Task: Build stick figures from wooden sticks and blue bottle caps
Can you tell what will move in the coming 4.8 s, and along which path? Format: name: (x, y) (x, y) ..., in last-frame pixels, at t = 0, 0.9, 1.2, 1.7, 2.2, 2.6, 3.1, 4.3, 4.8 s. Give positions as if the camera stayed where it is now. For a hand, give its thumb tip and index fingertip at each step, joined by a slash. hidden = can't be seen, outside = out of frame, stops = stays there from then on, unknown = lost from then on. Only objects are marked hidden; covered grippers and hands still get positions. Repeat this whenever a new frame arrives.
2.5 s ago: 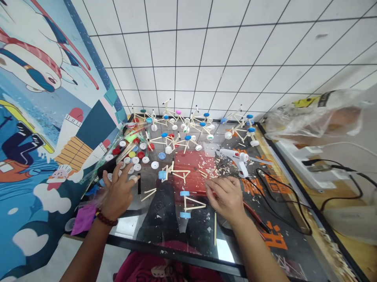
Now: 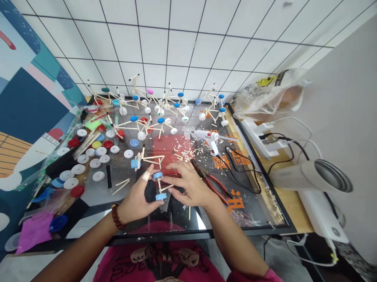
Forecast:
triangular stick frame with two blue cap wheels: (163, 186) (164, 184) (164, 183) (161, 181) (170, 183) (175, 183) (171, 179) (166, 174) (171, 174)
left hand: (161, 199)/(153, 164) (161, 197)/(150, 164) (159, 195)/(151, 166) (145, 186)/(155, 171) (154, 175)/(175, 182) (155, 176)/(171, 181) (161, 186)/(162, 170) (154, 184)/(161, 173) (150, 163)/(145, 137)
right hand: (171, 189)/(160, 180) (177, 171)/(179, 174) (179, 170)/(176, 173) (200, 171)/(182, 164) (179, 187)/(174, 170) (177, 175)/(173, 174) (167, 184)/(166, 171) (170, 178)/(167, 178) (171, 173)/(170, 173)

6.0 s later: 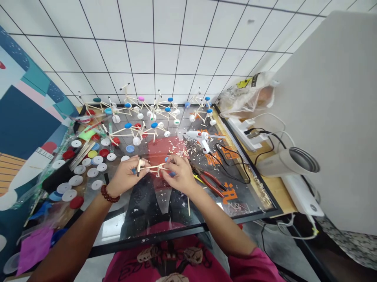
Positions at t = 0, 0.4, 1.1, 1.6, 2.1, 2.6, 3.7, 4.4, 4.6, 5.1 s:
triangular stick frame with two blue cap wheels: (166, 168) (166, 166) (165, 166) (163, 165) (160, 165) (159, 166) (157, 167) (161, 168) (161, 168) (163, 172)
right hand: (163, 170)/(162, 169) (163, 170)/(161, 168) (169, 165)/(170, 164) (162, 168)/(164, 164) (161, 167)/(160, 163) (159, 169)/(161, 164) (157, 171)/(159, 173) (162, 170)/(164, 172) (164, 171)/(165, 172) (164, 175)/(165, 174)

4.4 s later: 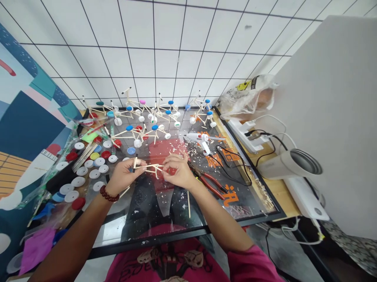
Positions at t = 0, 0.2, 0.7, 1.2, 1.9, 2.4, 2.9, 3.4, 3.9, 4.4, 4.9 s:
stick bike frame with handlebar and one blue wheel: (142, 166) (142, 166) (142, 166) (143, 168) (143, 168) (141, 168) (140, 167) (141, 167) (140, 165) (139, 165) (133, 163)
left hand: (146, 168)/(146, 166) (146, 168)/(146, 167) (146, 168)/(146, 166) (148, 170)/(148, 169) (148, 170)/(147, 169) (147, 170)/(147, 169) (145, 170)/(146, 169) (145, 170)/(146, 169) (144, 167)/(144, 167) (143, 166)/(143, 166) (138, 163)/(137, 162)
right hand: (163, 172)/(164, 173) (164, 172)/(165, 173) (165, 176)/(165, 175) (161, 171)/(158, 170) (159, 177)/(158, 168) (161, 174)/(157, 169) (160, 173)/(155, 169) (166, 173)/(158, 162) (169, 164)/(164, 163) (160, 184)/(159, 157) (166, 187)/(165, 160)

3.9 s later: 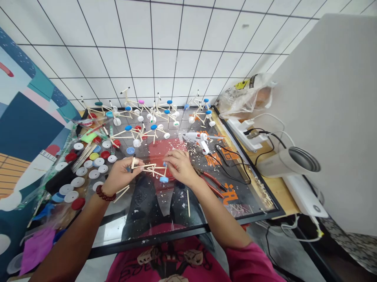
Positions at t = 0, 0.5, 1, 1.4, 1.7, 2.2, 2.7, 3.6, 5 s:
triangular stick frame with two blue cap wheels: (160, 172) (159, 172) (164, 175) (164, 174) (159, 175) (160, 177) (167, 177) (159, 172) (165, 165)
left hand: (143, 167)/(143, 167) (142, 166)/(142, 166) (137, 163)/(136, 162) unknown
right hand: (168, 164)/(163, 163) (160, 183)/(158, 157) (165, 187)/(164, 160) (163, 188)/(165, 157) (159, 189)/(166, 154) (164, 176)/(164, 164) (166, 173)/(168, 175) (161, 189)/(162, 177) (171, 174)/(169, 168)

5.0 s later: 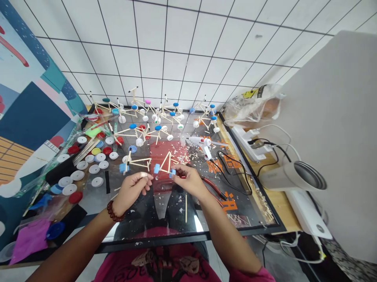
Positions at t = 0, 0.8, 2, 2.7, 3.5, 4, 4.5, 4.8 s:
triangular stick frame with two blue cap wheels: (166, 166) (162, 173) (161, 173) (161, 177) (164, 181) (165, 190) (161, 180) (163, 184)
left hand: (151, 178)/(153, 179) (159, 186)/(156, 170) (159, 186)/(157, 175) (158, 185)/(157, 175) (160, 188)/(159, 174) (160, 188)/(159, 175) (157, 186)/(154, 171) (159, 190)/(157, 174)
right hand: (172, 176)/(169, 170) (173, 181)/(168, 174) (164, 185)/(163, 185) (206, 214)/(202, 210) (168, 194)/(167, 168) (175, 192)/(176, 167) (169, 196)/(171, 174) (169, 193)/(171, 178)

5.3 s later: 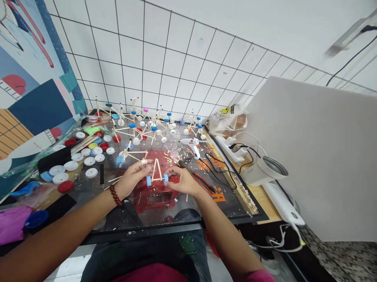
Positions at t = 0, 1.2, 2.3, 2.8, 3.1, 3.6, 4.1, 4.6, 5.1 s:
triangular stick frame with two blue cap wheels: (157, 174) (162, 169) (166, 165) (163, 167) (163, 167) (163, 167) (167, 162) (156, 168) (190, 156)
left hand: (152, 167)/(153, 162) (147, 180)/(152, 160) (147, 175)/(153, 162) (125, 155)/(124, 142) (128, 158)/(128, 143) (137, 167)/(145, 157) (143, 170)/(152, 162) (159, 179)/(159, 175) (150, 170)/(150, 173)
right hand: (165, 185)/(165, 176) (168, 180)/(168, 173) (169, 175)/(171, 167) (122, 249)/(126, 198) (125, 266)/(136, 199) (178, 191)/(181, 177) (172, 170)/(172, 164) (161, 179)/(163, 170) (186, 164)/(190, 159)

